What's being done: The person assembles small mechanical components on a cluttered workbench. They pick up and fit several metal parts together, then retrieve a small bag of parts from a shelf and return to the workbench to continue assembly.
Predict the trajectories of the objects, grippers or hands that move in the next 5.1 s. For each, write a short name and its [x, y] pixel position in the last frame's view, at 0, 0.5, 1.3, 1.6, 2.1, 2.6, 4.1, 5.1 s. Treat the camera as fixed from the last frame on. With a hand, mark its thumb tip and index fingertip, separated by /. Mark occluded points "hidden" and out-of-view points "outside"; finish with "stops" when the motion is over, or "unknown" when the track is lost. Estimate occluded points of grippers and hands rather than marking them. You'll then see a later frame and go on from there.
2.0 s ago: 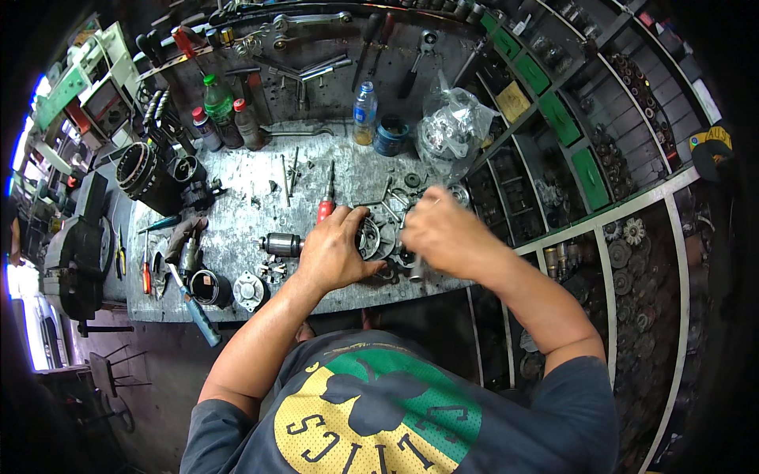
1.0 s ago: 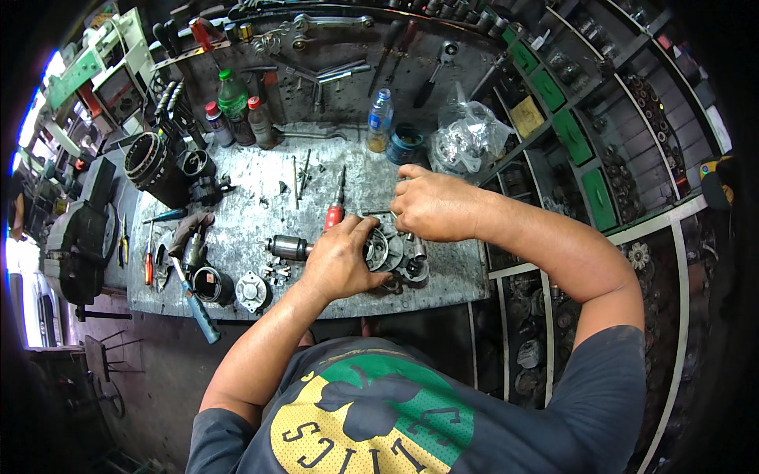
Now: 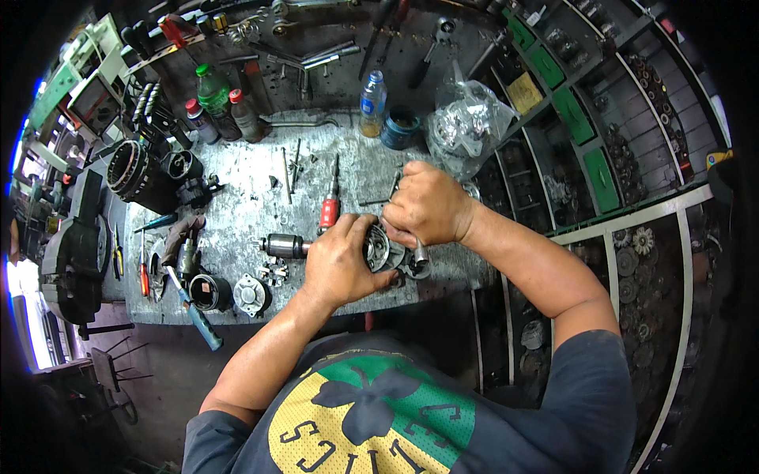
aluminium starter motor housing: [385, 250] [391, 253] [325, 297] [318, 335] [355, 290] [360, 275] [366, 279] [361, 265]
Y-shaped socket wrench: [409, 222] [456, 199] [447, 251] stops
dark hollow steel cylinder: hidden hidden [356, 254] [377, 251] [369, 151] stops
left hand: [389, 272]/[371, 218] [376, 281]/[366, 214] [344, 322]/[272, 280] [334, 352]/[283, 328] [357, 313]/[321, 277] [367, 297]/[325, 264] [375, 308]/[333, 272] [378, 286]/[330, 253]
right hand: [391, 231]/[405, 223] [436, 193]/[433, 180] [364, 260]/[371, 235] [386, 247]/[379, 248] [375, 156]/[375, 164] [371, 270]/[363, 246] [366, 255]/[361, 233] [364, 239]/[365, 236]

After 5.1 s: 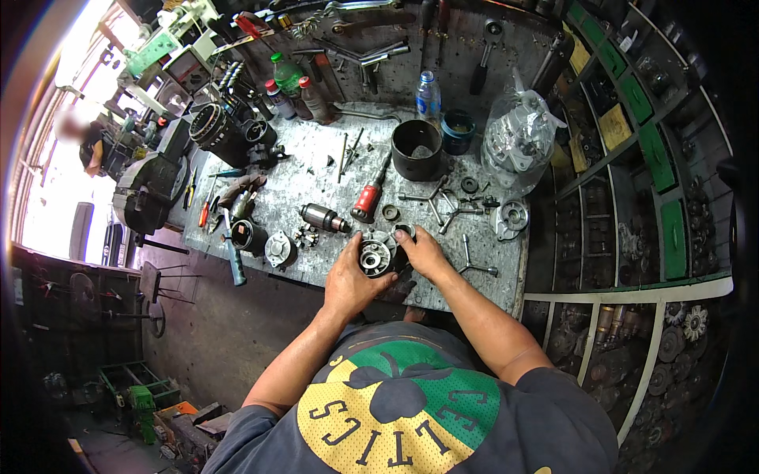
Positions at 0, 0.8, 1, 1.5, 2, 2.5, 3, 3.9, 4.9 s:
aluminium starter motor housing: [382, 254] [354, 240] [368, 251] [375, 255] [370, 244] [386, 257] [389, 249] [393, 255] [393, 255]
small dark metal piece: hidden hidden hidden hidden hidden hidden hidden [340, 190] [386, 226]
left hand: [389, 277]/[356, 234] [326, 270]/[334, 240] [354, 286]/[331, 234] [371, 291]/[344, 236] [373, 277]/[343, 231] [392, 285]/[360, 243] [388, 272]/[366, 227] [319, 268]/[318, 244] [379, 237]/[379, 224]
right hand: [396, 231]/[404, 231] [385, 263]/[389, 252] [395, 259]/[387, 262] [414, 257]/[402, 265] [404, 244]/[405, 217] [401, 247]/[406, 237] [411, 252]/[422, 230] [342, 204]/[343, 192] [384, 219]/[384, 211]

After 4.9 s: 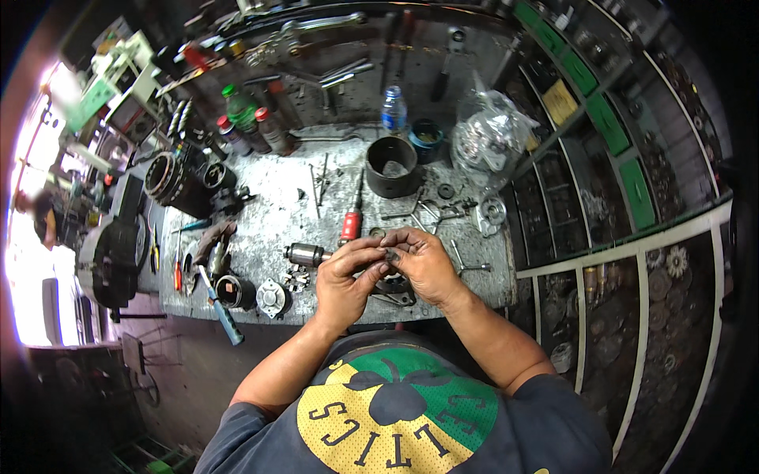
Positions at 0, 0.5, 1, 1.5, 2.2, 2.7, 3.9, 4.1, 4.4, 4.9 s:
aluminium starter motor housing: [394, 284] [394, 284] [394, 284] [391, 274] [390, 275] [383, 275] [398, 300] [398, 300] [398, 300] [396, 292]
small metal clip: hidden hidden hidden hidden hidden [265, 227] [381, 267] [377, 281] [404, 255] [394, 256]
left hand: [385, 266]/[383, 253] [391, 263]/[383, 246] [340, 237]/[343, 240] [391, 296]/[381, 262] [389, 297]/[377, 259] [255, 254]/[256, 250] [381, 276]/[379, 253] [386, 290]/[375, 270] [388, 281]/[368, 255] [393, 286]/[374, 251]
right hand: [385, 247]/[382, 239] [404, 259]/[400, 242] [406, 241]/[406, 234] [402, 262]/[397, 254] [407, 273]/[401, 252] [413, 266]/[409, 238] [388, 282]/[382, 262] [393, 295]/[385, 284] [406, 258]/[404, 248] [400, 259]/[393, 254]

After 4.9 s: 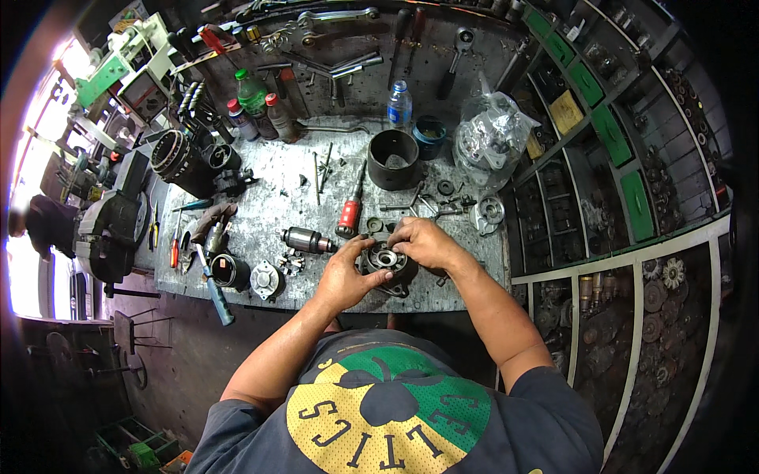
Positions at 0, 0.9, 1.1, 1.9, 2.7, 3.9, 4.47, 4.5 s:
aluminium starter motor housing: [387, 262] [373, 262] [369, 262] [378, 263] [280, 282] [408, 265] stops
dark hollow steel cylinder: [393, 159] [393, 159] [393, 159] [393, 159] [390, 159] [399, 279] stops
left hand: [387, 276]/[370, 240] [389, 277]/[372, 240] [391, 276]/[373, 241] [390, 283]/[365, 229] [297, 300]/[230, 259] [398, 287]/[378, 226] [380, 299]/[386, 266] [379, 298]/[386, 264]
right hand: [396, 251]/[390, 245] [398, 250]/[396, 244] [402, 261]/[398, 246] [394, 267]/[398, 241] [397, 153]/[396, 167] [442, 279]/[447, 262] [424, 292]/[428, 256] [418, 296]/[422, 259]

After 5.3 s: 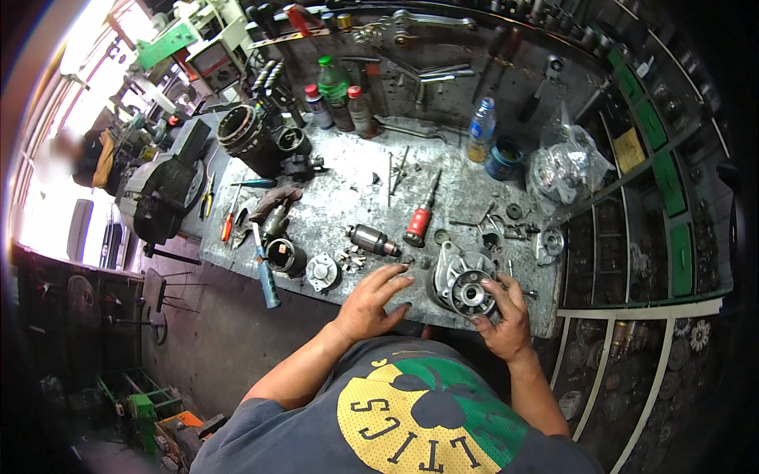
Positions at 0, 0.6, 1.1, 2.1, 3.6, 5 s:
left hand: [404, 306]/[411, 279] [358, 257]/[357, 238] [377, 272]/[380, 253] [358, 175]/[353, 172] [440, 195]/[442, 193] [413, 349]/[393, 342]
right hand: [468, 320]/[486, 281] [473, 319]/[490, 284] [470, 321]/[489, 287] [542, 287]/[562, 263] [512, 318]/[525, 291] [567, 310]/[568, 287]

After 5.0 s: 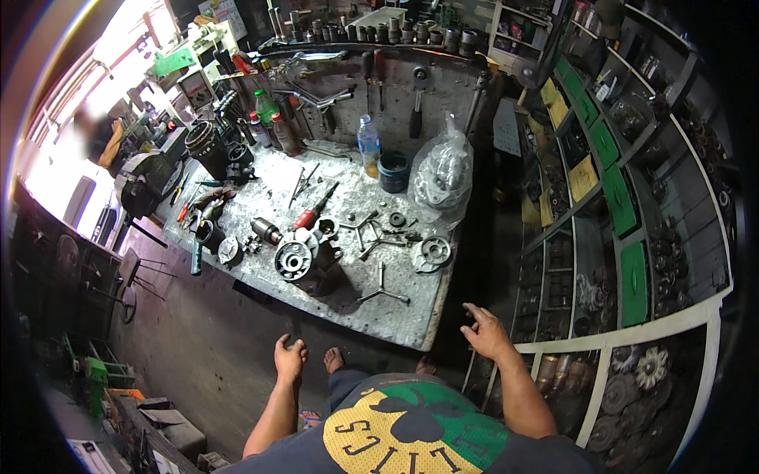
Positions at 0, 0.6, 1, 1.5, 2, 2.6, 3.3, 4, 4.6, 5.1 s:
clear parts jar with red top: hidden [580, 12] [580, 12] [580, 12] [580, 12] [576, 8] [574, 20] [448, 62] [447, 69] [451, 56]
small clear bag of parts: hidden hidden hidden hidden hidden hidden hidden [448, 60] [443, 69] [440, 43]
left hand: [302, 341]/[290, 334] [328, 379]/[316, 373] [353, 371]/[341, 371] [415, 271]/[398, 274] [448, 193]/[434, 195] [464, 141]/[449, 144] [479, 129]/[464, 132] [464, 74]/[451, 69] [447, 71]/[435, 67] [456, 59]/[449, 53]
right hand: [462, 329]/[466, 305] [458, 305]/[455, 285] [505, 294]/[514, 292] [502, 202]/[501, 196] [508, 108]/[507, 103] [569, 9]/[579, 2] [577, 12]/[580, 7] [463, 69]/[461, 64] [452, 67]/[445, 70] [442, 40]/[435, 40]

